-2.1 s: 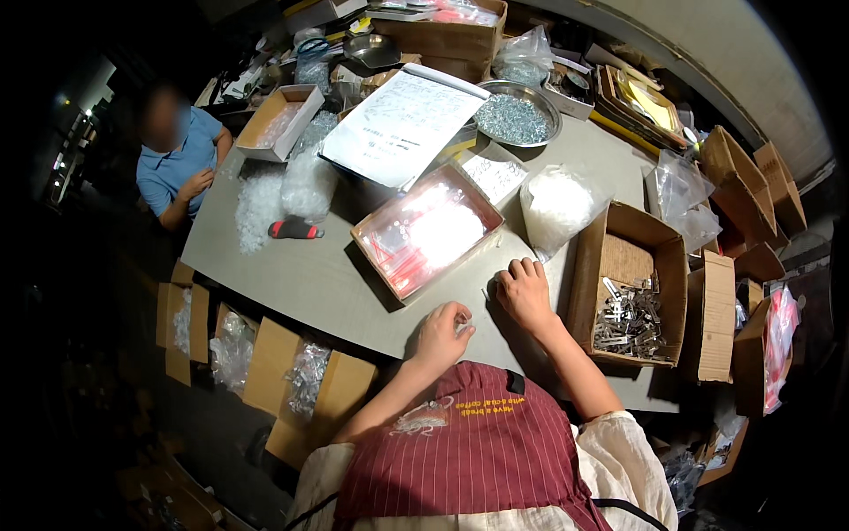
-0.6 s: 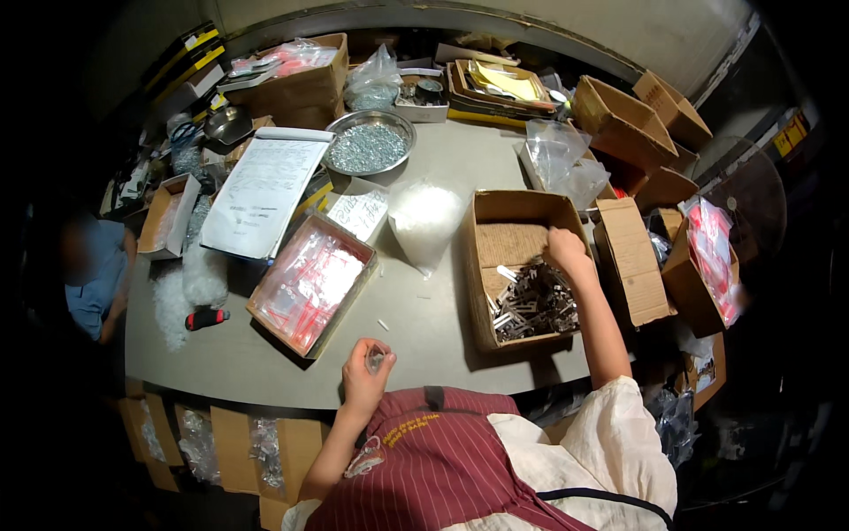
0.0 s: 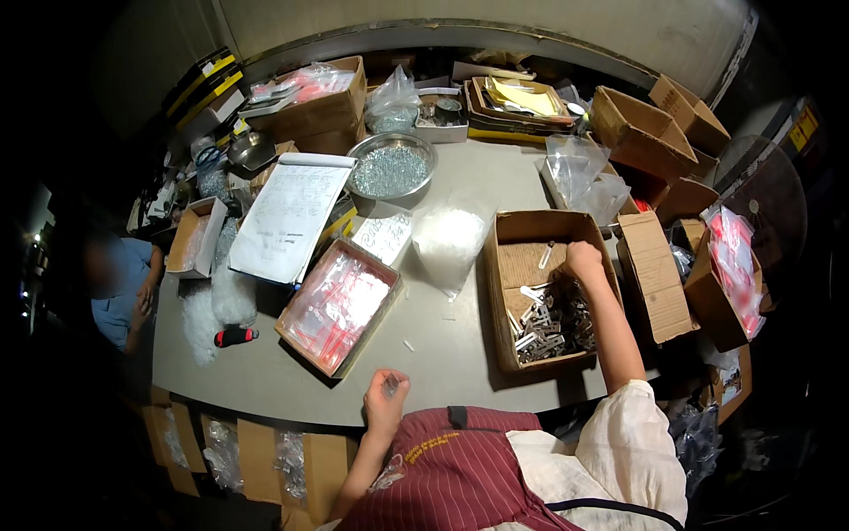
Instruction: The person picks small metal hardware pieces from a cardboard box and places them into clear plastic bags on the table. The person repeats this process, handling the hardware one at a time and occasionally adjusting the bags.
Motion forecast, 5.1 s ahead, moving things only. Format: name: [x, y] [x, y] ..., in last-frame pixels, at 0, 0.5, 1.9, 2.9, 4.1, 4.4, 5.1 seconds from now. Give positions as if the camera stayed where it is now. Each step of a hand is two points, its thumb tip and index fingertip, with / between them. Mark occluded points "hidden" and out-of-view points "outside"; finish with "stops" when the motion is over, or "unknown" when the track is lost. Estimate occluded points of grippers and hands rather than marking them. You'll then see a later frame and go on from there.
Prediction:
small clear zip bag: [391, 386] [394, 385] [399, 371] [398, 373] [415, 377] [408, 379] [406, 384]
left hand: [406, 382]/[400, 379] [409, 380]/[404, 377] [411, 371]/[401, 367] [409, 371]/[400, 365] [429, 379]/[424, 371] [423, 381]/[418, 375] [421, 382]/[416, 377]
right hand: [565, 262]/[571, 255] [560, 249]/[562, 244] [554, 237]/[555, 224] [538, 241]/[540, 232] [531, 291]/[533, 284] [507, 315]/[510, 306] [541, 243]/[547, 246]

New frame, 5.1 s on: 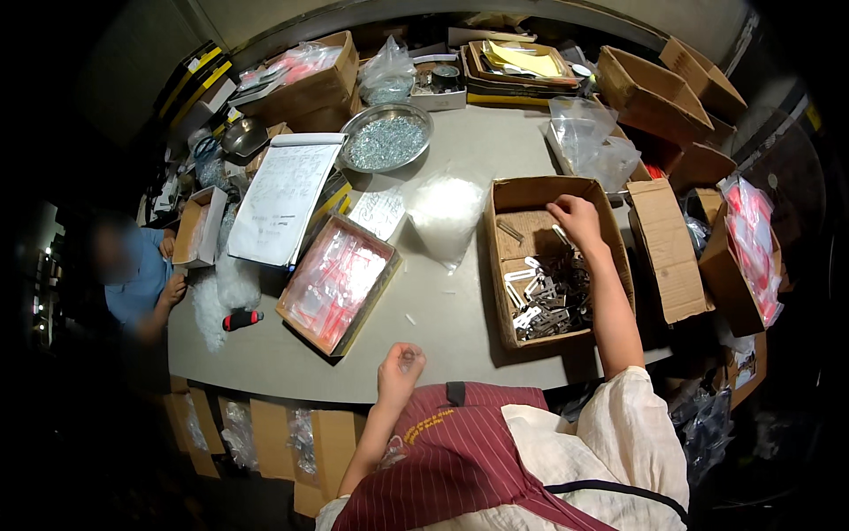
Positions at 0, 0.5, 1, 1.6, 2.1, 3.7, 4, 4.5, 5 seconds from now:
small clear zip bag: [407, 360] [408, 355] [409, 350] [409, 352] [412, 353] [430, 316] [419, 315] [408, 331] [400, 339]
flat slotted metal brackets: hidden hidden [508, 228] [511, 226] [516, 227] [435, 332] [429, 323] [416, 340] [406, 344]
left hand: [422, 357]/[417, 352] [421, 356]/[416, 350] [421, 351]/[417, 346] [421, 351]/[418, 347] [424, 352]/[420, 347] [425, 338]/[437, 318] [407, 328]/[415, 314] [384, 321]/[384, 317] [385, 328]/[381, 324]
right hand: [546, 210]/[553, 213] [573, 234]/[577, 229] [525, 217]/[529, 213] [530, 237]/[529, 228] [527, 246]/[526, 233] [440, 291]/[442, 285] [433, 301]/[436, 295] [422, 321]/[424, 303] [404, 331]/[402, 317]

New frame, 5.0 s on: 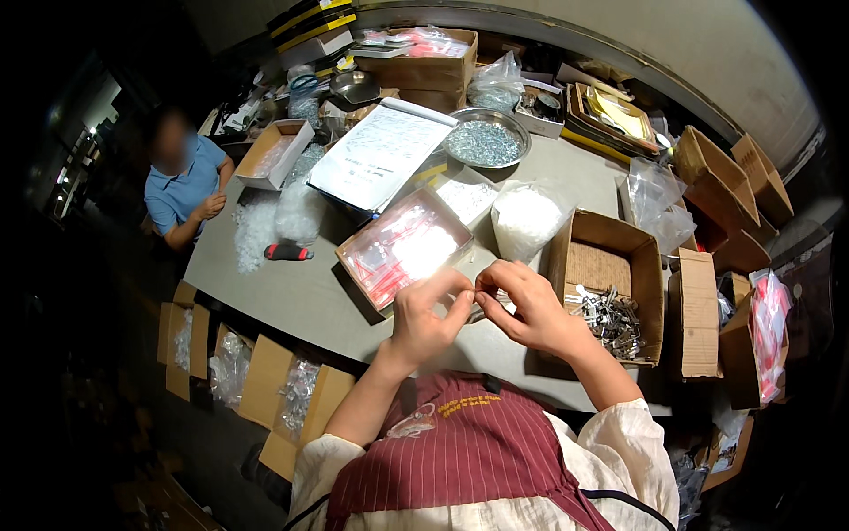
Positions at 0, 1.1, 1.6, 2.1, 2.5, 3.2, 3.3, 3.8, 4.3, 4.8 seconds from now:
small clear zip bag: [476, 308] [375, 309] [295, 385] hidden hidden hidden hidden hidden hidden hidden
small clear zip bag: hidden hidden [424, 226] [400, 274] [424, 299] [411, 322] [414, 321] [422, 320] [427, 319] hidden
left hand: [467, 293]/[464, 289] [391, 306]/[405, 313] [313, 385]/[298, 379] [393, 290]/[379, 266] [411, 290]/[407, 291] [429, 323]/[412, 326] [432, 324]/[415, 324] [425, 332]/[410, 312] [428, 337]/[418, 322] [431, 345]/[422, 328]
right hand: [482, 302]/[485, 289] [442, 271]/[444, 271] [425, 233]/[419, 222] [417, 275]/[412, 258] [437, 306]/[424, 289] [442, 323]/[419, 306] [444, 326]/[423, 311] [456, 343]/[424, 333] [449, 328]/[430, 314] [498, 289]/[499, 282]

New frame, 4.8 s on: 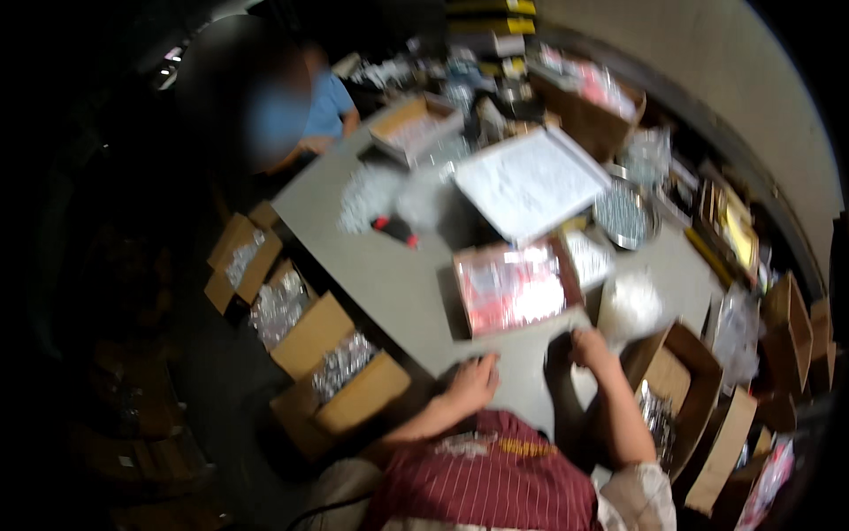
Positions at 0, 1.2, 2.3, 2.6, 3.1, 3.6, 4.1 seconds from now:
left hand: [495, 379]/[494, 360] [510, 372]/[509, 352] [517, 361]/[514, 347] [527, 365]/[523, 355] stops
right hand: [574, 352]/[577, 346] [539, 355]/[543, 344] [574, 343]/[565, 317] [650, 365]/[662, 341] [633, 399]/[649, 365] [634, 398]/[643, 376] [637, 379]/[650, 358]

